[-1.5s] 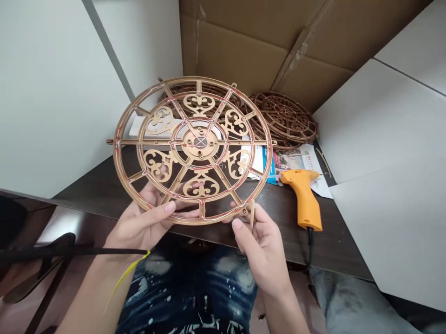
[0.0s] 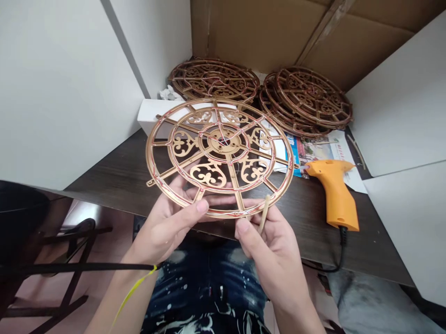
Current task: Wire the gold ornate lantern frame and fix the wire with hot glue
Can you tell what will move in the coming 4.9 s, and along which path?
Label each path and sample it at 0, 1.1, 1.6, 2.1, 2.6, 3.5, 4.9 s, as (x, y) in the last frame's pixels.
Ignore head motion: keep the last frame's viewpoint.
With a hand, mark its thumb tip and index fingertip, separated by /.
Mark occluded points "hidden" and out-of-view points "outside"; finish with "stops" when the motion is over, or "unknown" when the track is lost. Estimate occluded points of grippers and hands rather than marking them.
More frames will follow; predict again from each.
gold ornate round lantern frame: (223, 141) (222, 135) (220, 125) (219, 131) (218, 140) (217, 142) (213, 144)
thin wooden stick: (264, 216) (277, 212) (264, 217) (277, 208) (270, 213) (283, 235) (354, 243)
left hand: (207, 198)/(203, 152) (207, 199)/(202, 151) (212, 211)/(213, 163) (206, 208)/(206, 163) (194, 197)/(198, 155) (193, 198)/(198, 156) (181, 193)/(196, 152)
right hand: (238, 219)/(235, 204) (255, 209)/(254, 204) (236, 214)/(242, 193) (256, 210)/(250, 206) (246, 216)/(240, 213) (268, 228)/(271, 231) (326, 226)/(320, 227)

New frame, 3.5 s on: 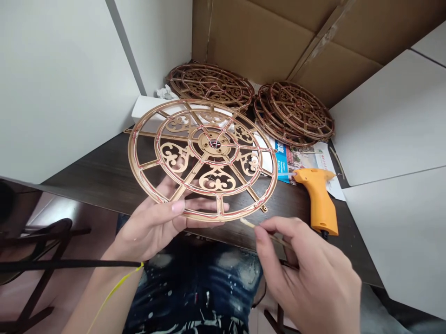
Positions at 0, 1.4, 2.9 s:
gold ornate round lantern frame: (214, 144) (210, 145) (206, 150)
thin wooden stick: (272, 237) (335, 242) (248, 212)
left hand: (187, 197)/(193, 156) (175, 191)/(192, 153) (182, 192)/(196, 154)
right hand: (258, 230)/(261, 233) (311, 227)/(306, 227) (250, 207)/(248, 215)

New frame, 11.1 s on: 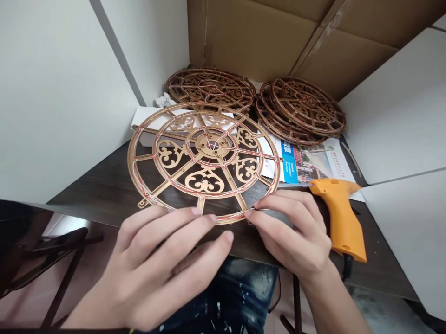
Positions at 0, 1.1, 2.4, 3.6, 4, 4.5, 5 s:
gold ornate round lantern frame: (212, 146) (213, 146) (213, 153) (214, 154) (219, 156) stops
right hand: (257, 211)/(246, 216) (249, 214)/(239, 217) (241, 215)/(250, 222) (242, 217)/(250, 226) (233, 220)/(248, 227) (228, 222)/(245, 229) (222, 224)/(247, 234)

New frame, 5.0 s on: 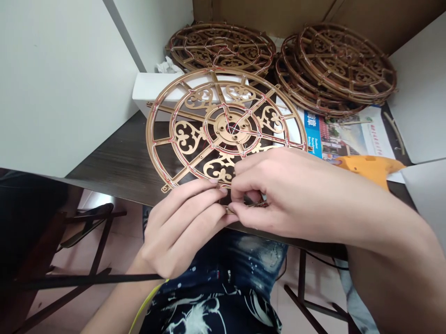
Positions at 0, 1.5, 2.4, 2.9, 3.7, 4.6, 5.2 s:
gold ornate round lantern frame: (232, 128) (234, 125) (233, 126) (235, 127) (244, 122) (245, 114) (238, 116)
left hand: (231, 215)/(231, 209) (233, 215)/(230, 207) (222, 214)/(222, 207) (215, 213)/(213, 208) (216, 209)/(228, 208) (230, 204)/(242, 201) (211, 199)/(230, 200)
right hand: (236, 201)/(264, 211) (254, 213)/(243, 213) (250, 209)/(243, 211) (249, 212)/(243, 209) (258, 211)/(249, 210) (260, 196)/(261, 202) (271, 194)/(279, 191)

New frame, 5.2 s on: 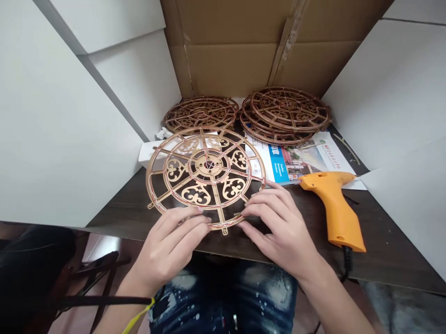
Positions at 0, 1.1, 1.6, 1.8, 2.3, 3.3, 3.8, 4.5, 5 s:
left hand: (197, 229)/(210, 228) (194, 227)/(200, 225) (203, 231)/(215, 230) (204, 229)/(216, 230) (198, 229)/(209, 229) (215, 230)/(230, 225) (217, 230)/(227, 225) (172, 220)/(171, 204) (198, 211)/(219, 207)
right hand: (243, 219)/(246, 215) (240, 219)/(243, 207) (236, 221)/(241, 219) (235, 223)/(241, 220) (238, 224)/(244, 212) (239, 220)/(243, 215) (239, 222)/(242, 220) (242, 222)/(241, 220) (232, 223)/(229, 224)

